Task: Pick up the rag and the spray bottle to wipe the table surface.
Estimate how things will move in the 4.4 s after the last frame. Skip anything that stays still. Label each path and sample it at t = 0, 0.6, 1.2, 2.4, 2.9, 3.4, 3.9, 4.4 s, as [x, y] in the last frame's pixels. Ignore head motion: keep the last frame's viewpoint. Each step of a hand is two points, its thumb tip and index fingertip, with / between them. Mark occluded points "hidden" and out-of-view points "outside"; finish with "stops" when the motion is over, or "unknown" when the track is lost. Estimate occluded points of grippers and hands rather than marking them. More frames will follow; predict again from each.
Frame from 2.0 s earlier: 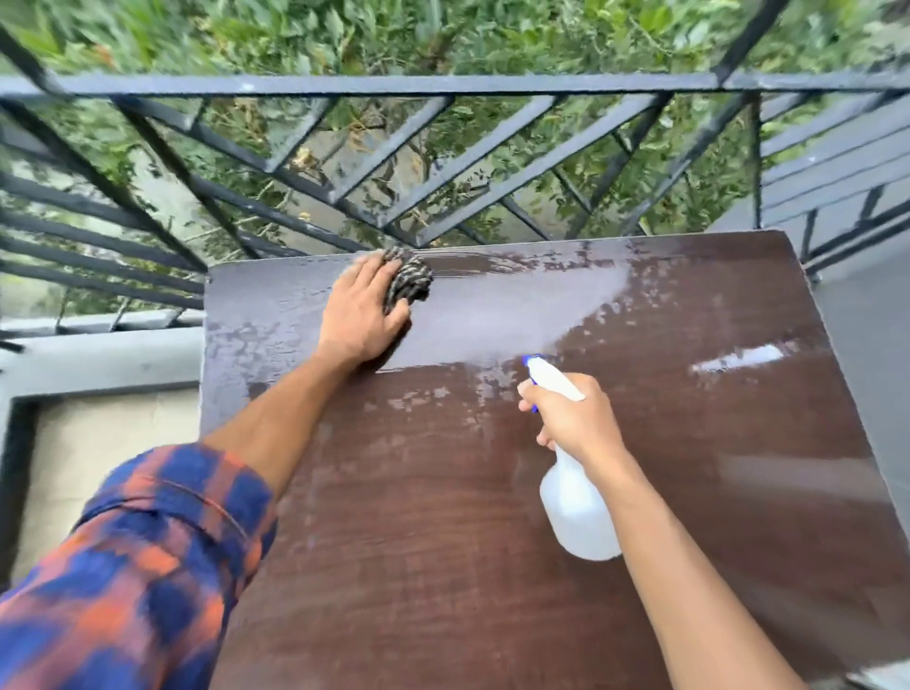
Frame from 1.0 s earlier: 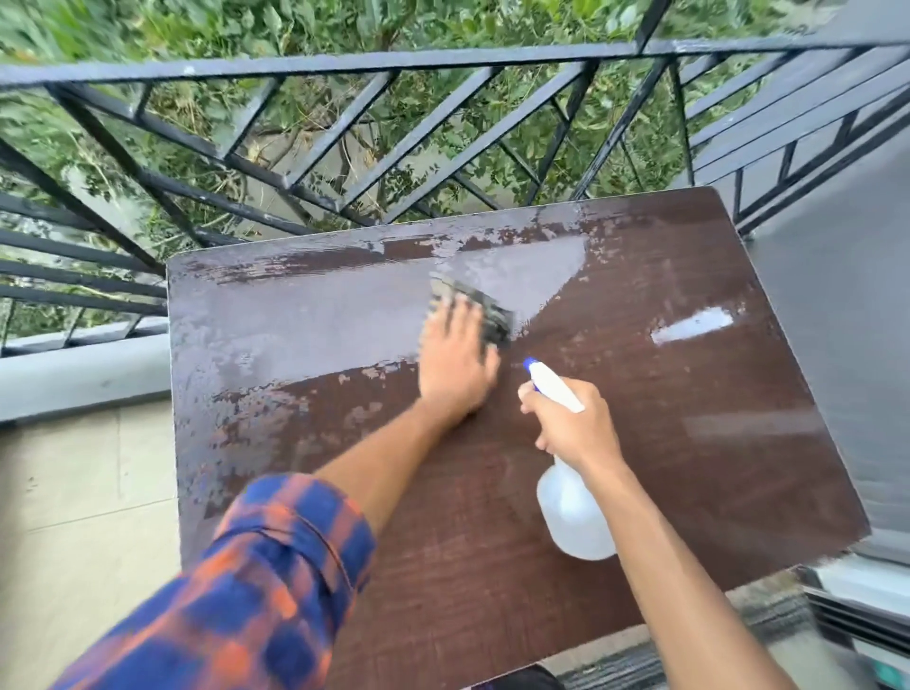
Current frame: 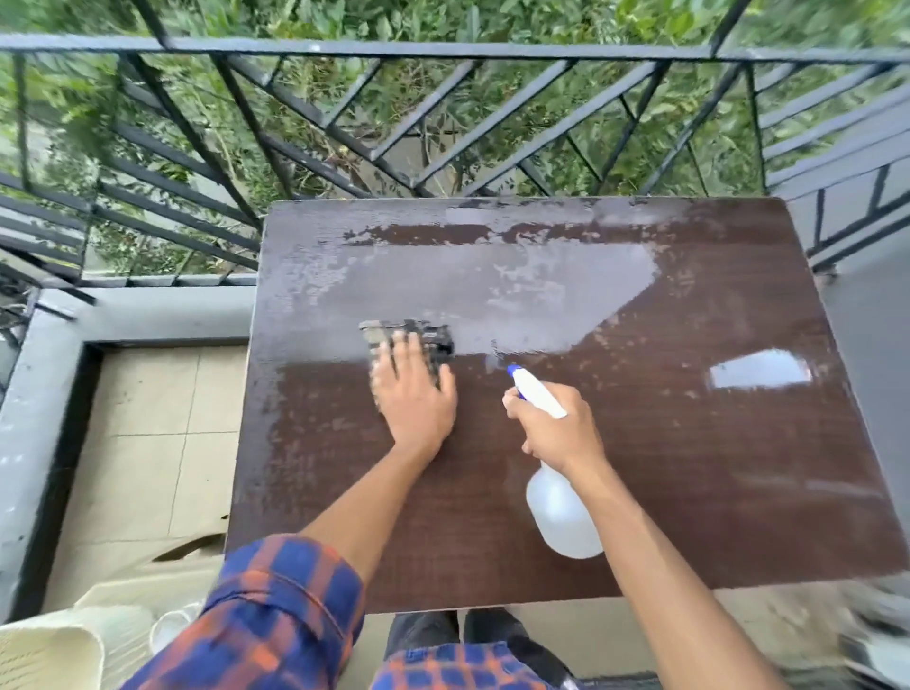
checkered rag: [412, 340] [371, 410] [418, 477] [270, 561] [271, 494] [297, 294] [318, 209] [521, 239]
white spray bottle with blue nozzle: [560, 492] [563, 540] [596, 625] outside [384, 645] [411, 417] [448, 312] [568, 333]
left hand: [442, 370]/[411, 340] [376, 444]/[361, 411] [455, 512]/[421, 479] [285, 597]/[255, 557] [283, 527]/[270, 486] [303, 312]/[285, 294] [324, 224]/[305, 204] [540, 280]/[538, 256]
right hand: [514, 406]/[511, 413] [495, 457]/[497, 468] [513, 535]/[509, 534] [324, 628]/[333, 647] [295, 573]/[304, 579] [339, 360]/[351, 372] [397, 248]/[402, 260] [532, 261]/[535, 274]

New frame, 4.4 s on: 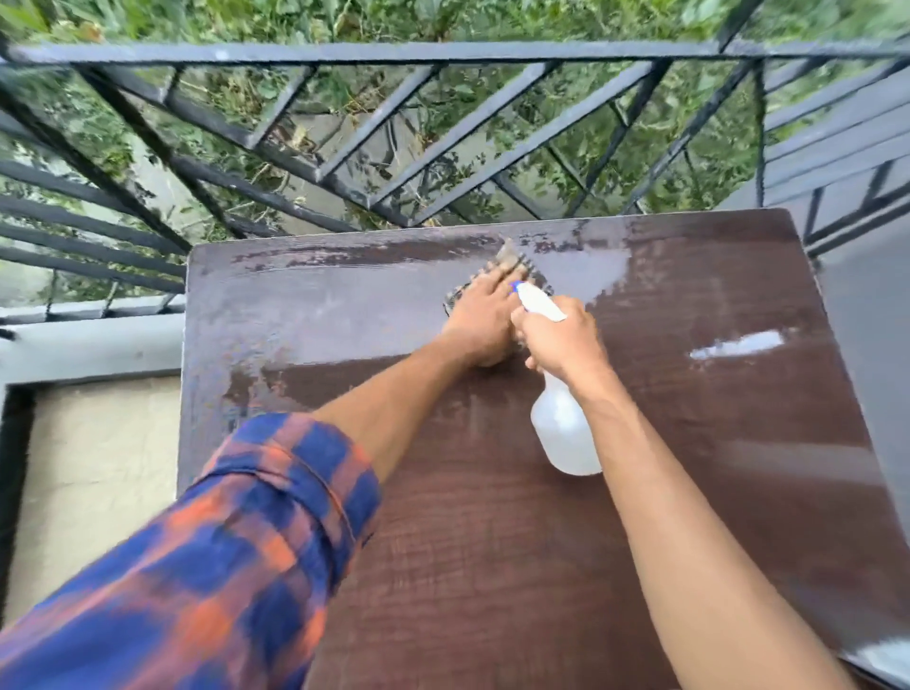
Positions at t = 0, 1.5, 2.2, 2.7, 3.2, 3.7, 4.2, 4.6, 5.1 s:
checkered rag: [500, 275] [452, 471] [302, 610] [520, 595] outside outside [454, 682] outside outside
white spray bottle with blue nozzle: [563, 410] [559, 638] outside outside outside outside outside outside outside
left hand: [525, 325]/[520, 291] [452, 521]/[448, 470] [342, 648]/[308, 604] outside/[548, 628] outside outside outside outside outside
right hand: [516, 318]/[521, 336] [514, 502]/[511, 518] [438, 640]/[435, 653] [576, 676]/outside outside outside outside outside outside

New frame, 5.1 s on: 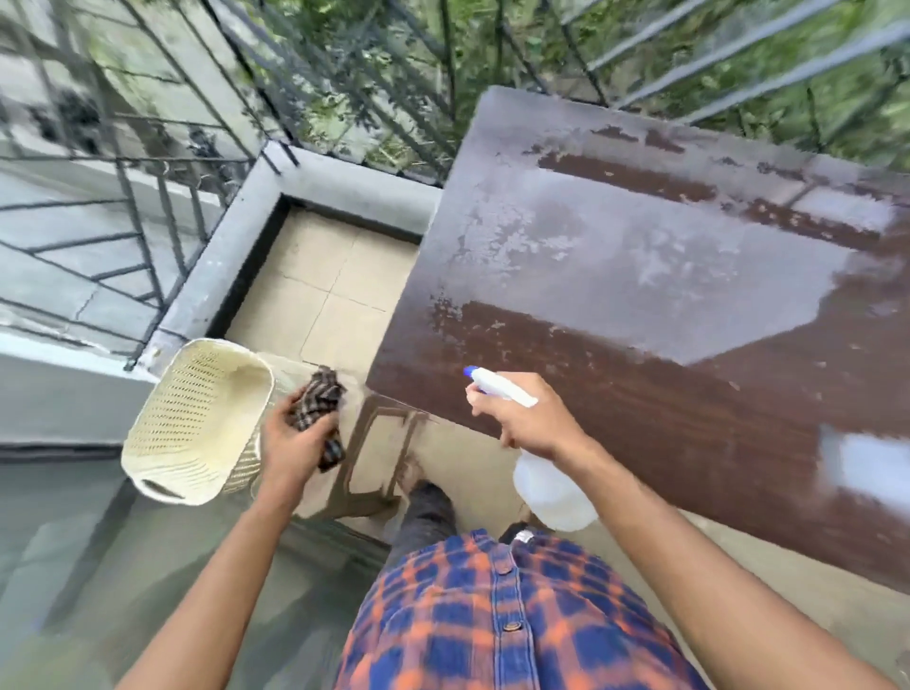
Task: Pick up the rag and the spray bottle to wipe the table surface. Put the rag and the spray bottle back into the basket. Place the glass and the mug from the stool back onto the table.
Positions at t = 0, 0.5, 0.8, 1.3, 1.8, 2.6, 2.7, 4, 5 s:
checkered rag: [320, 407] [169, 457] [182, 446] [214, 438] [208, 437] [212, 449] stops
white spray bottle with blue nozzle: [547, 479] [264, 393] [172, 386] [217, 395] [242, 398] stops
clear drinking glass: [267, 490] [267, 490] [267, 490] [267, 490] [267, 490] [267, 490] [267, 490] [249, 507] [501, 233]
small round cream jar: [277, 445] [277, 445] [277, 445] [277, 445] [277, 445] [277, 445] [277, 445] [278, 425] [678, 283]
left hand: [338, 419]/[320, 395] [168, 448]/[157, 457] [177, 435]/[161, 443] [217, 433]/[184, 451] [197, 429]/[181, 432] [255, 486]/[245, 489] [275, 503]/[246, 510] [272, 497]/[231, 503] [524, 243]/[489, 202]
right hand: [475, 401]/[473, 410] [184, 342]/[180, 342] [89, 357]/[106, 365] [155, 388]/[175, 364] [231, 405]/[227, 389] [281, 420]/[281, 408] [271, 446]/[268, 415] [294, 448]/[270, 407] [652, 297]/[687, 261]

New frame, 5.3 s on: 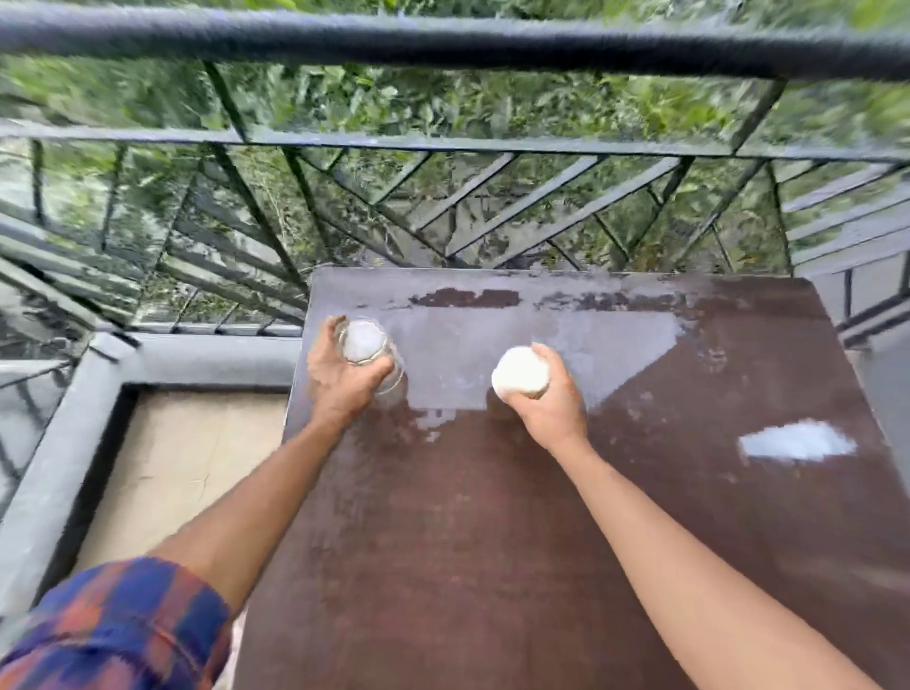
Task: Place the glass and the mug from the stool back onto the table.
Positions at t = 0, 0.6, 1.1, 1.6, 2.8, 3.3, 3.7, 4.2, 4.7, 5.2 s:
clear drinking glass: [368, 350] [364, 301] [364, 305] stops
small round cream jar: [520, 373] [461, 317] [460, 317] stops
clear drinking glass: outside outside outside outside outside outside outside [204, 658] [508, 391] [532, 298]
small white mug: outside outside outside outside outside outside outside [400, 467] [602, 388] [594, 318]
left hand: [393, 359]/[352, 323] [383, 305]/[348, 271] [388, 318]/[344, 279] [355, 468]/[335, 440] outside outside outside [265, 618]/[197, 613] [530, 405]/[490, 368] [548, 322]/[513, 287]
right hand: [501, 392]/[530, 348] [443, 331]/[472, 293] [445, 348]/[479, 293] [466, 478]/[473, 448] outside/[174, 684] outside/[177, 679] outside/[171, 683] [406, 464]/[403, 470] [568, 408]/[603, 366] [594, 341]/[588, 304]

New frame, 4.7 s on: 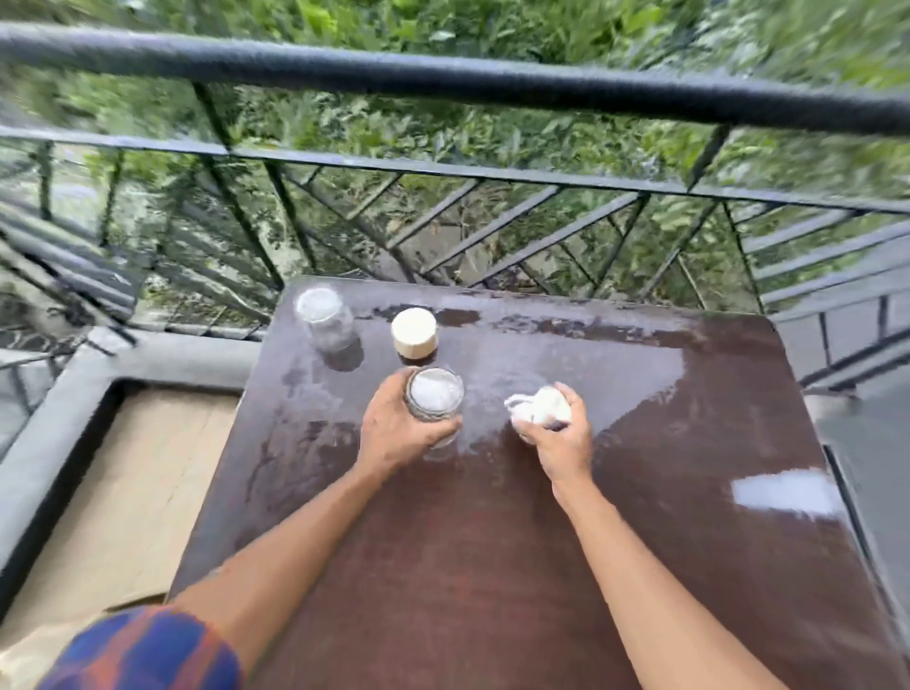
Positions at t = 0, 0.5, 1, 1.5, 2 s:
clear drinking glass: [434, 401] [477, 321] [484, 323] stops
small white mug: [543, 410] [549, 344] stops
left hand: [461, 419]/[430, 380] [497, 341]/[469, 306] [503, 344]/[475, 307] [504, 347]/[468, 308] [497, 355]/[470, 310]
right hand: [507, 427]/[549, 390] [549, 365]/[545, 328] [563, 364]/[534, 324] [532, 354]/[555, 323] [534, 362]/[566, 327]

